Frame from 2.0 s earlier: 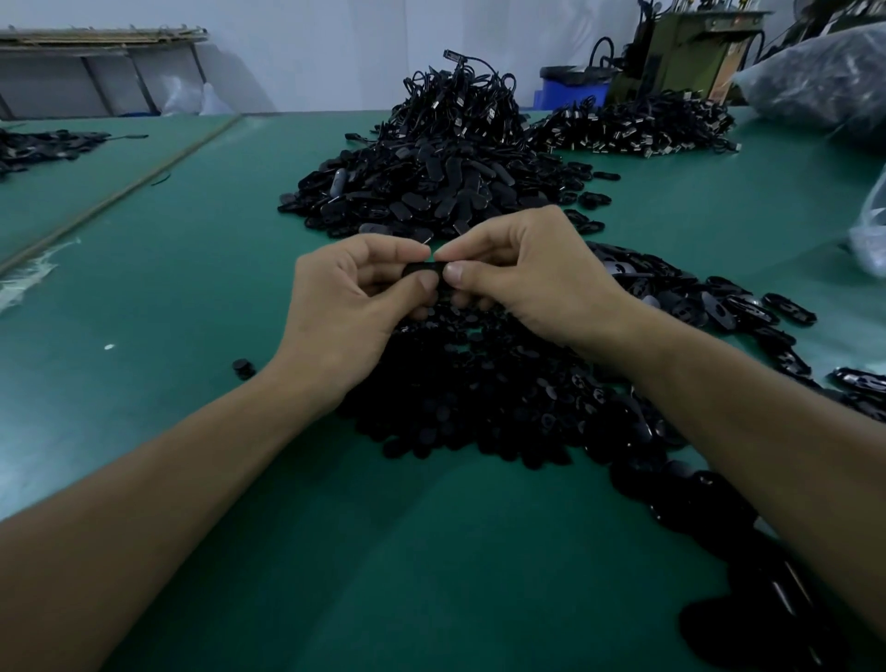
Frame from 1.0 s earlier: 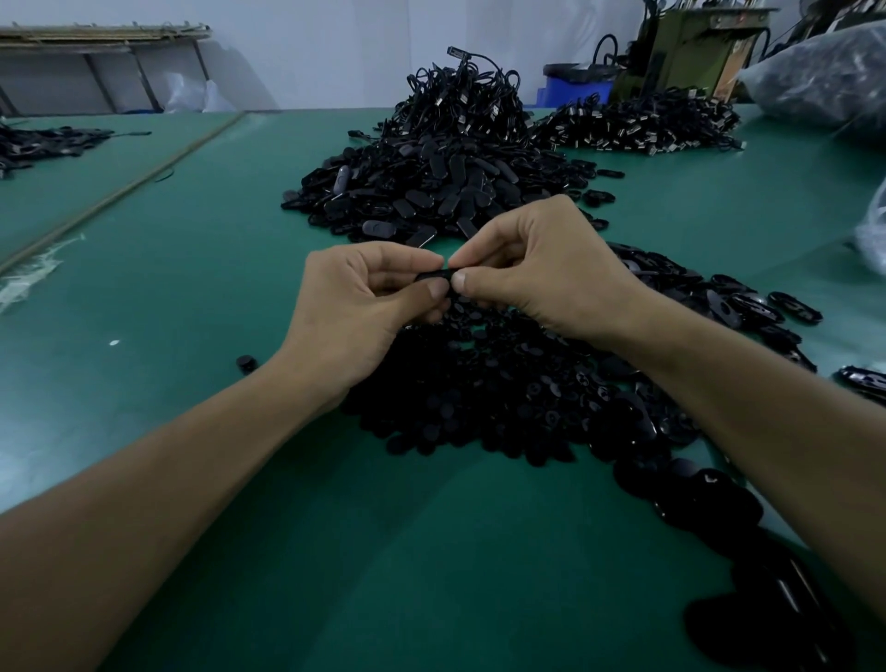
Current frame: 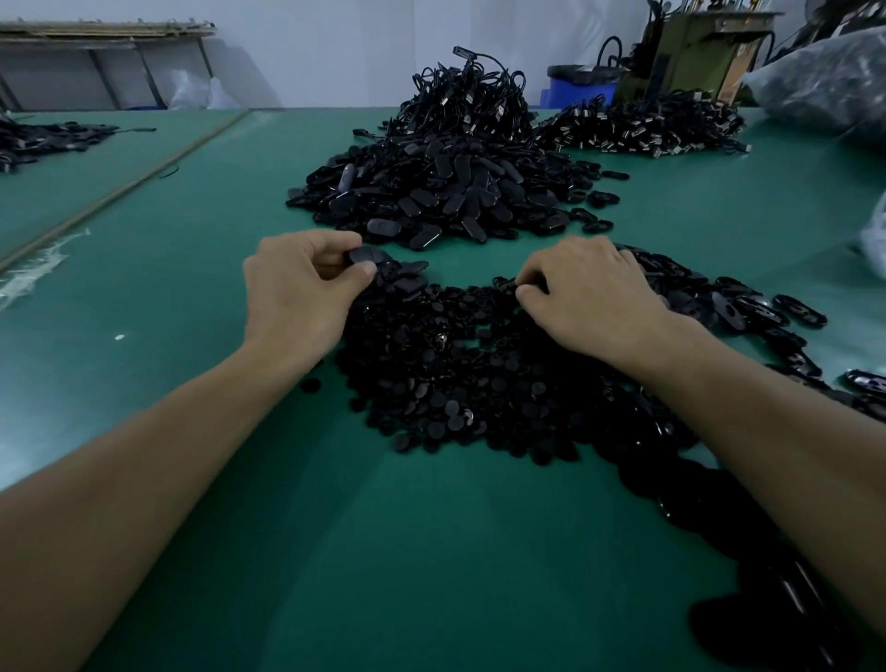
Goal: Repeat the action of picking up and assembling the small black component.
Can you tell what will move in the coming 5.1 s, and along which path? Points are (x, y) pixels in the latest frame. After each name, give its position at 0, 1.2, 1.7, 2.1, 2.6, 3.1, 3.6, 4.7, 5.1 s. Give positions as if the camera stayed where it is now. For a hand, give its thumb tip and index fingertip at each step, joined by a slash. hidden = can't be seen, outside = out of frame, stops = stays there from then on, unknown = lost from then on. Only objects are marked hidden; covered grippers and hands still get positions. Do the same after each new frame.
black oval plastic shell: hidden (455, 253) (449, 257) (424, 257) (425, 260) (428, 263) (429, 260) (438, 256) (440, 260)
left hand: (373, 262)/(361, 235) (439, 232)/(443, 250) (431, 259)/(427, 243) (409, 262)/(411, 248) (409, 262)/(412, 249) (413, 262)/(417, 249) (413, 262)/(414, 249) (428, 268)/(426, 253) (441, 267)/(437, 253)
right hand: (520, 280)/(521, 291) (459, 259)/(449, 249) (465, 259)/(457, 251) (454, 300)/(459, 284) (455, 316)/(446, 293) (450, 272)/(437, 270) (459, 274)/(452, 265) (460, 251)/(459, 242) (456, 255)/(451, 249)

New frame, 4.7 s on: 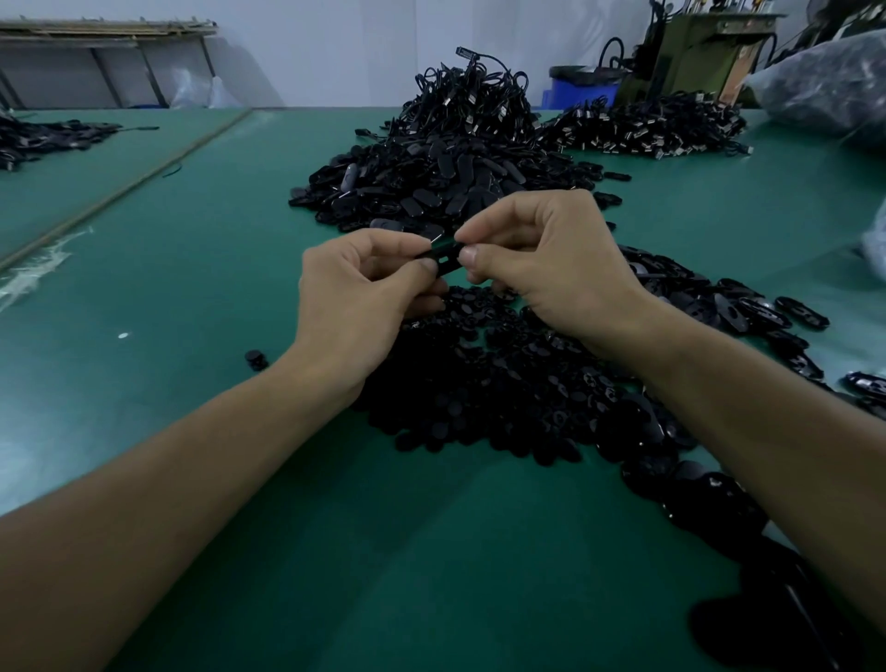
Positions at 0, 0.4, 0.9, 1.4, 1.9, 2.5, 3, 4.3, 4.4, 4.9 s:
black oval plastic shell: (442, 256) (444, 260) (446, 256) (439, 254) (443, 269) (441, 280) (368, 249) hidden hidden hidden
black oval plastic shell: hidden hidden hidden hidden hidden hidden (521, 288) (451, 260) (453, 263) (446, 263)
left hand: (431, 268)/(430, 253) (444, 268)/(440, 254) (455, 272)/(447, 249) (446, 267)/(432, 236) (452, 278)/(438, 253) (449, 291)/(439, 271) (364, 249)/(358, 222) (434, 254)/(443, 246) (439, 259)/(444, 249) (439, 261)/(434, 246)
right hand: (464, 252)/(462, 243) (459, 255)/(455, 250) (463, 255)/(454, 250) (458, 250)/(446, 237) (458, 268)/(466, 263) (459, 283)/(456, 279) (518, 286)/(512, 288) (465, 244)/(463, 246) (456, 262)/(462, 254) (460, 260)/(461, 262)

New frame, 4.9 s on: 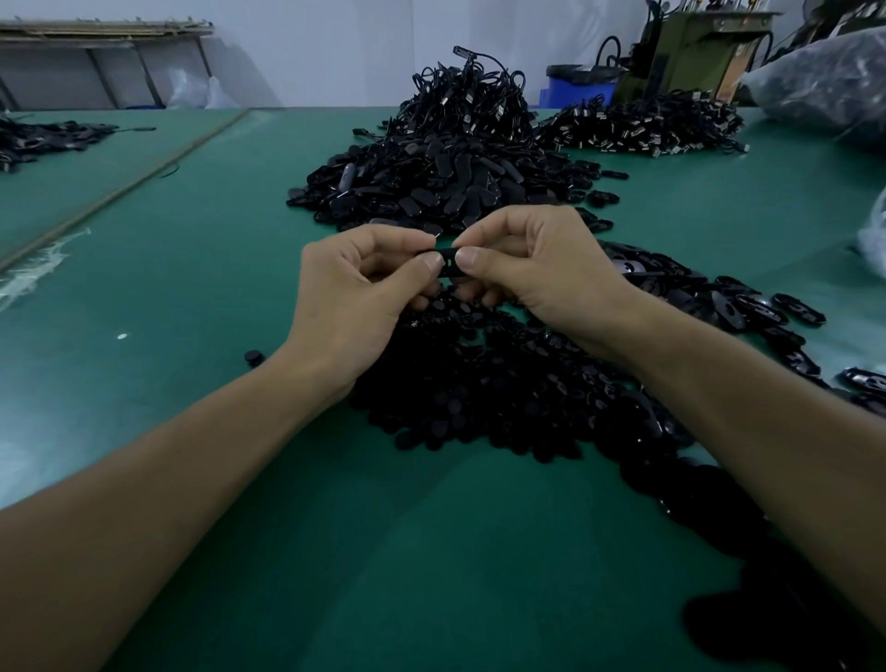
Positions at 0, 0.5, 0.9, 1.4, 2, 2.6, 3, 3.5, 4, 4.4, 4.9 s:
black oval plastic shell: (444, 262) (428, 242) (414, 236) (426, 250) (423, 257) (434, 260) (436, 263) (430, 259) (441, 271) (432, 265) (440, 266)
left hand: (438, 259)/(432, 245) (438, 257)/(439, 245) (406, 252)/(401, 218) (414, 255)/(422, 223) (416, 260)/(417, 235) (441, 265)/(446, 241) (445, 271)/(457, 245) (439, 271)/(452, 249) (449, 282)/(460, 258) (442, 273)/(448, 254) (442, 270)/(439, 250)
right hand: (459, 259)/(460, 260) (455, 271)/(445, 275) (457, 321)/(452, 320) (469, 262)/(451, 262) (466, 261)/(445, 260) (456, 258)/(446, 258) (459, 259)/(447, 260) (452, 254)/(429, 248) (456, 276)/(462, 265) (454, 261)/(450, 252) (455, 273)/(460, 262)

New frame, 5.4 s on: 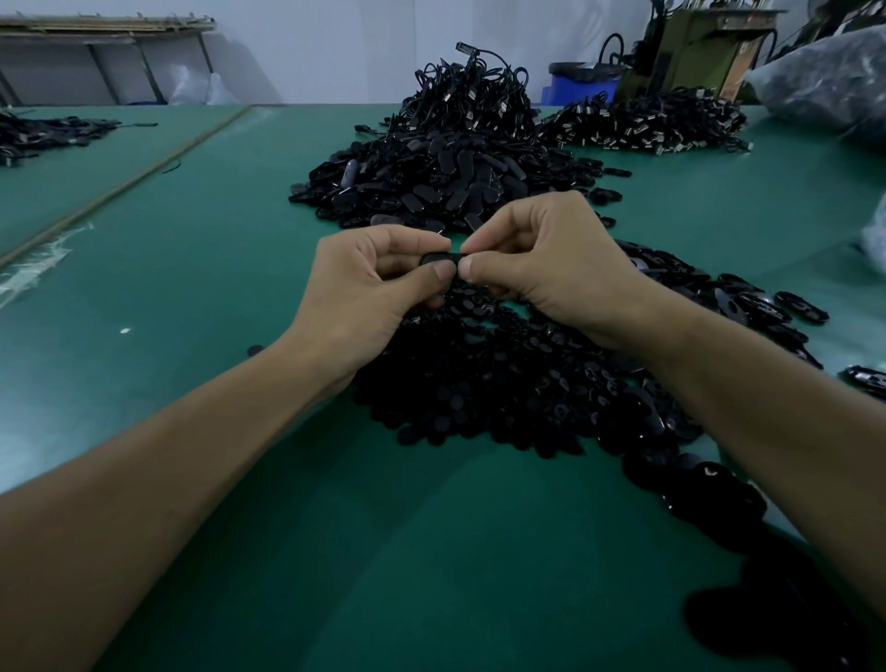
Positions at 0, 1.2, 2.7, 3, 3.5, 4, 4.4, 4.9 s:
black oval plastic shell: (443, 263) (371, 261) hidden hidden hidden hidden hidden hidden
black oval plastic shell: hidden (536, 274) (438, 262) (422, 251) stops
left hand: (451, 271)/(448, 249) (382, 261)/(368, 247) (425, 254)/(422, 245) (407, 242)/(407, 239) (415, 254)/(409, 243) stops
right hand: (459, 268)/(468, 264) (525, 276)/(522, 263) (454, 282)/(467, 273) (463, 314)/(461, 312) (463, 308)/(466, 313) (469, 287)/(471, 305) (467, 290)/(465, 304) (472, 291)/(451, 298)

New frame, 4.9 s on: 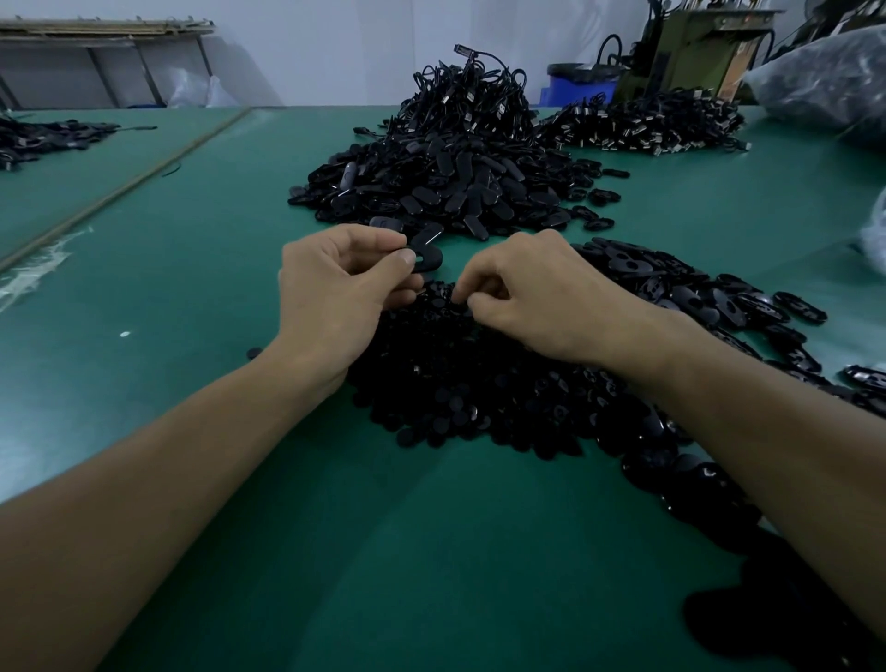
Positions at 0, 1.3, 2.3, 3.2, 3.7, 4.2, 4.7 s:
black oval plastic shell: (419, 258) (440, 257) (435, 257) (441, 263) (438, 263) (366, 262) hidden
left hand: (411, 256)/(405, 247) (441, 260)/(435, 250) (436, 263)/(435, 250) (448, 270)/(440, 248) (439, 267)/(432, 252) (365, 257)/(364, 238) (371, 258)/(375, 253)
right hand: (471, 292)/(450, 300) (460, 255)/(452, 251) (456, 258)/(439, 247) (458, 264)/(457, 255) (459, 254)/(440, 246) (527, 280)/(525, 297) (522, 277)/(508, 275)

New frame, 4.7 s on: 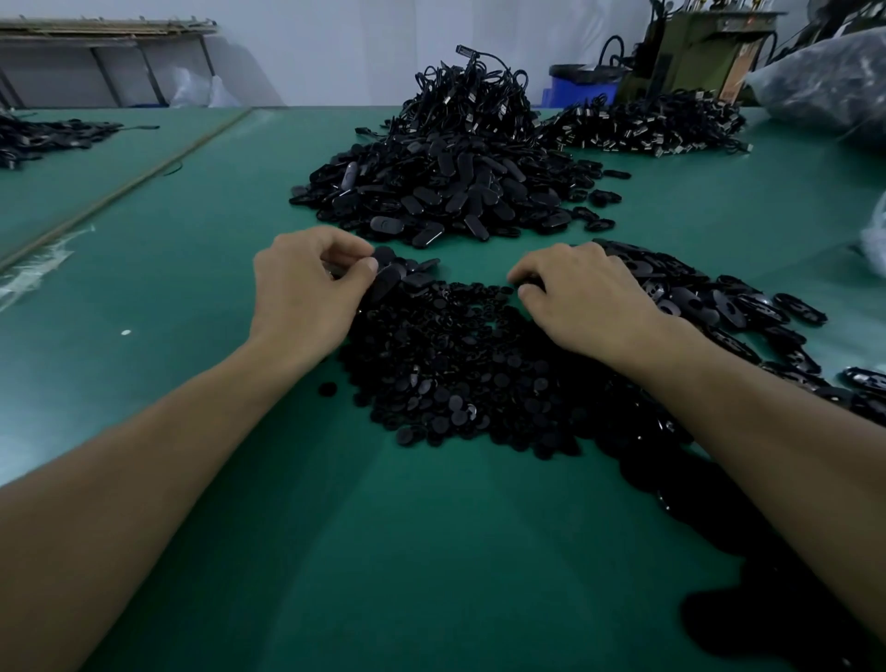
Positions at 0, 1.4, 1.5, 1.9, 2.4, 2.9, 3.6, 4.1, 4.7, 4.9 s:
black oval plastic shell: (529, 283) (452, 274) (451, 275) (437, 246) (424, 244) (432, 267) (434, 265) (436, 262) (427, 259) (425, 256)
left hand: (371, 258)/(376, 253) (438, 271)/(441, 260) (436, 267)/(441, 256) (445, 270)/(438, 252) (412, 253)/(426, 235) (423, 263)/(431, 243) (434, 274)/(444, 252) (438, 274)/(444, 251) (433, 268)/(440, 247) (435, 263)/(438, 247)
right hand: (521, 278)/(508, 275) (467, 276)/(469, 259) (466, 275)/(468, 258) (454, 267)/(455, 251) (449, 323)/(452, 325) (460, 278)/(453, 281) (454, 263)/(442, 254) (456, 266)/(448, 265) (447, 265)/(438, 254) (450, 264)/(436, 249)

